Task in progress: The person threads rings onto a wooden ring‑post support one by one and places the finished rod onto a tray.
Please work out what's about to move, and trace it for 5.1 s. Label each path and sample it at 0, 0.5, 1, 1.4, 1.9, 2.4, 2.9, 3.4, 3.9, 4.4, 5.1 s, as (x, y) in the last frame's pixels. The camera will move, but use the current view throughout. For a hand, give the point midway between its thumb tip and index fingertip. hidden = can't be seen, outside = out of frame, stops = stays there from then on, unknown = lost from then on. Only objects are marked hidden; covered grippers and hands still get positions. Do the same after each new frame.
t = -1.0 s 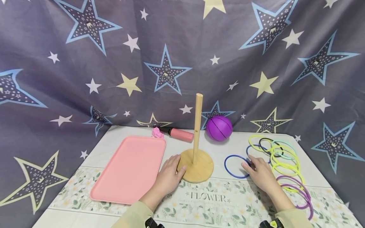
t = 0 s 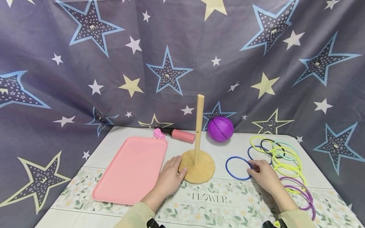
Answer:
blue plastic ring: (239, 168) (239, 171) (244, 180) (246, 177) (244, 176) (238, 160) (233, 139) (224, 119) (210, 109) (201, 107) (196, 116)
right hand: (244, 165) (245, 167) (245, 169) (246, 167) (245, 165) (242, 150) (238, 129) (229, 111) (219, 103) (212, 103) (207, 112)

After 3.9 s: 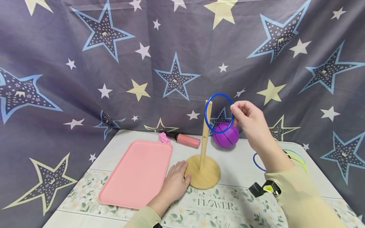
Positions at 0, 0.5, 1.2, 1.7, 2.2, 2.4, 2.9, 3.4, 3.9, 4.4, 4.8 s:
blue plastic ring: (220, 113) (210, 112) (204, 121) (203, 129) (202, 139) (202, 143) (201, 153) (200, 161) (202, 165) (203, 169) (204, 169)
right hand: (227, 108) (219, 108) (214, 117) (212, 126) (211, 136) (210, 140) (207, 149) (207, 155) (208, 159) stops

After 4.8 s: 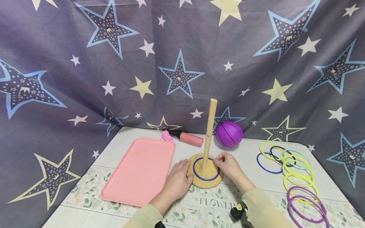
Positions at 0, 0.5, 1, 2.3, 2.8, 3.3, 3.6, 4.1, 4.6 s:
right hand: (211, 161) (211, 160) (217, 158) (262, 164) (283, 170) (297, 180) (295, 186) (295, 193) (296, 199)

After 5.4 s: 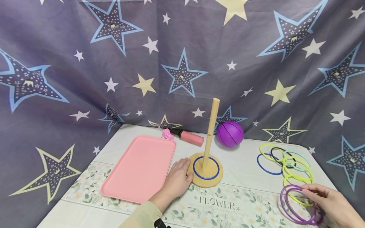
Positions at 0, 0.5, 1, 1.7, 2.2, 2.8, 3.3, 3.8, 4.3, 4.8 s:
purple plastic ring: (298, 205) (289, 183) (271, 155) (250, 132) (238, 121) (228, 111) (221, 109) (215, 110) (211, 115) (211, 124)
right hand: (294, 187) (290, 172) (278, 147) (259, 128) (247, 117) (238, 108) (231, 106) (225, 108) (222, 114) (221, 123)

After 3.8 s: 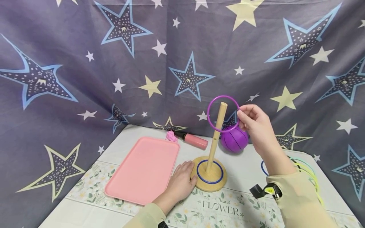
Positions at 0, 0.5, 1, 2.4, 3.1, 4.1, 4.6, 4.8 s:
purple plastic ring: (224, 114) (219, 118) (218, 128) (211, 154) (210, 164) (211, 168) stops
right hand: (233, 112) (229, 117) (227, 126) (219, 151) (217, 161) (217, 164) stops

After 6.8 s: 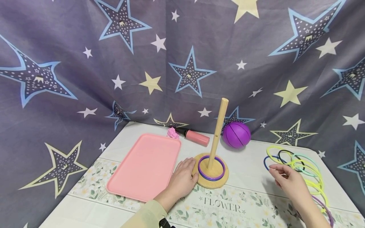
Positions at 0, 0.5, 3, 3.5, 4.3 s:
purple plastic ring: (313, 212) (313, 212) (319, 210) (312, 208) (303, 198)
right hand: (264, 166) (289, 173) (313, 200) (311, 200) (308, 188)

